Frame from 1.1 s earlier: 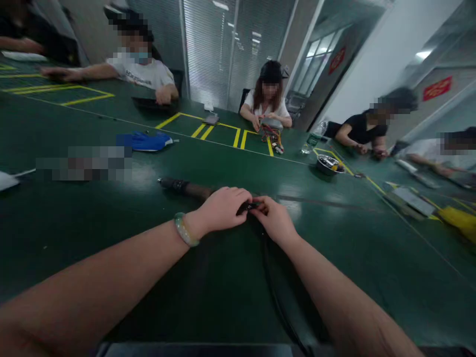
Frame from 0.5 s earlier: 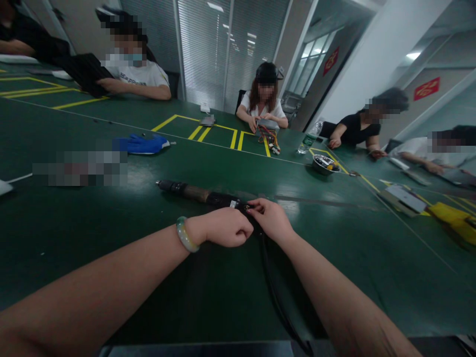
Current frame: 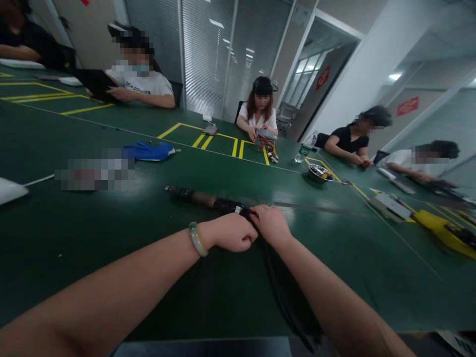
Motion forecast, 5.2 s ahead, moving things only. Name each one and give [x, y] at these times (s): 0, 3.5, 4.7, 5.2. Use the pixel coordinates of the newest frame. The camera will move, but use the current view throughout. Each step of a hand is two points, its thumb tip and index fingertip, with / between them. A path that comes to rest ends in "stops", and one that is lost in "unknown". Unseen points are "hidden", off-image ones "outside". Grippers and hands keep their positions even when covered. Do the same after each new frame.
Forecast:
black electric screwdriver with cord: [210, 201] [321, 257] [236, 228] [224, 206]
left hand: [247, 241]/[245, 246] [260, 248]/[277, 237] [257, 252]/[262, 233] [247, 217]/[247, 203]
right hand: [253, 214]/[251, 211] [346, 292]/[349, 275] outside [266, 248]/[271, 267]

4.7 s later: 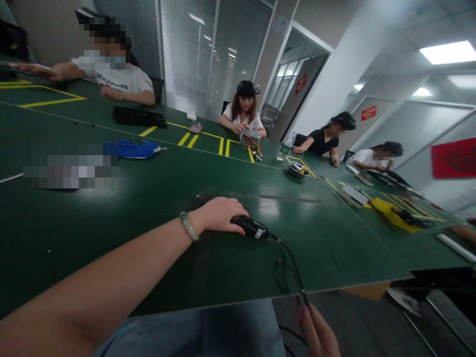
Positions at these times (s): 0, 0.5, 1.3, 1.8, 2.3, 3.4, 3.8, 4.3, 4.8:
black electric screwdriver with cord: [226, 215] [213, 198] [214, 196] [200, 191] [201, 192] stops
left hand: [245, 233]/[249, 218] [235, 206]/[235, 194] [237, 204]/[241, 190] [214, 199]/[222, 191] [234, 205]/[233, 199] [235, 208]/[238, 206] [236, 210]/[239, 210] stops
right hand: [305, 308]/[297, 324] [253, 230]/[257, 246] [248, 208]/[252, 215] [250, 202]/[248, 203] [246, 205]/[246, 205] [243, 210]/[243, 210] stops

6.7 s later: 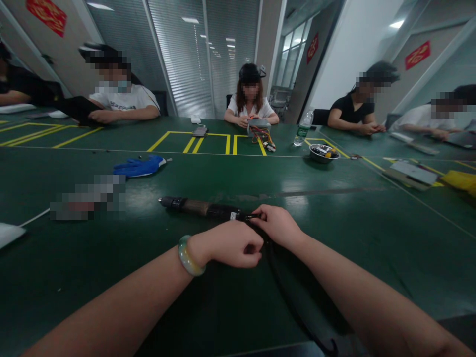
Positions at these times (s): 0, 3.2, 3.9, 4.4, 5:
black electric screwdriver with cord: [205, 209] hidden [221, 202] [223, 205] [213, 203]
left hand: [256, 256]/[247, 256] [255, 233]/[252, 231] [242, 206]/[247, 194] [251, 219]/[251, 196] [243, 206]/[236, 196]

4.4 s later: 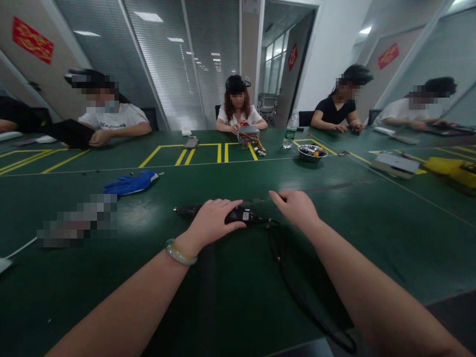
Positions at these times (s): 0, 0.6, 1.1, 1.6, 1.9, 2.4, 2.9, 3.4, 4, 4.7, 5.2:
black electric screwdriver with cord: [216, 213] [206, 212] [204, 216] [196, 230] stops
left hand: [245, 224]/[243, 202] [236, 212]/[229, 203] [244, 220]/[242, 206] [243, 222]/[242, 216] [245, 222]/[244, 218] stops
right hand: [270, 194]/[279, 210] [254, 233]/[261, 234] [252, 216]/[258, 220] [251, 224]/[254, 224] [253, 226]/[255, 226] [255, 227]/[257, 227] stops

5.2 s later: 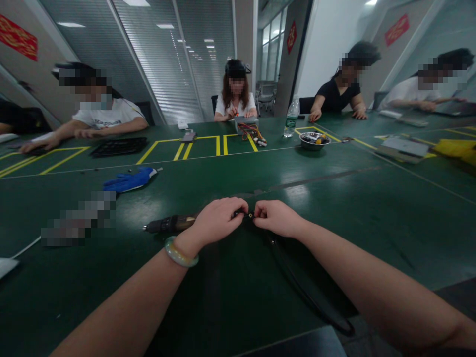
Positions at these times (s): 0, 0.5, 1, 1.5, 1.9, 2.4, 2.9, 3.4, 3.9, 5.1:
left hand: [243, 215]/[247, 214] [242, 215]/[243, 211] [244, 215]/[246, 214] [243, 215]/[244, 213] [245, 216]/[244, 214] [237, 220]/[229, 210] [244, 222]/[238, 205] [249, 222]/[240, 215] [251, 222]/[241, 214] [239, 224]/[239, 206]

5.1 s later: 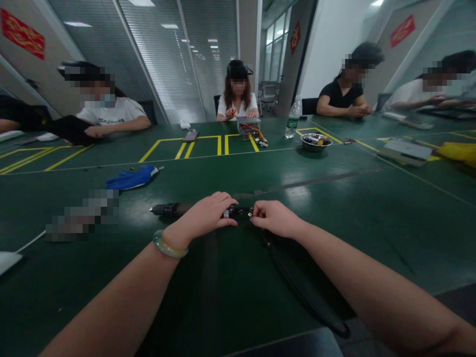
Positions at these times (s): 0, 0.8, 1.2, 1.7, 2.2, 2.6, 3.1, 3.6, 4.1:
left hand: [238, 224]/[239, 206] [244, 218]/[250, 208] stops
right hand: [254, 221]/[256, 220] [259, 216]/[261, 215] [261, 213]/[263, 214] [261, 214]/[263, 214] [256, 218]/[258, 220] [255, 217]/[257, 219] [254, 218]/[254, 218] [253, 214]/[254, 216] [253, 211]/[249, 205]

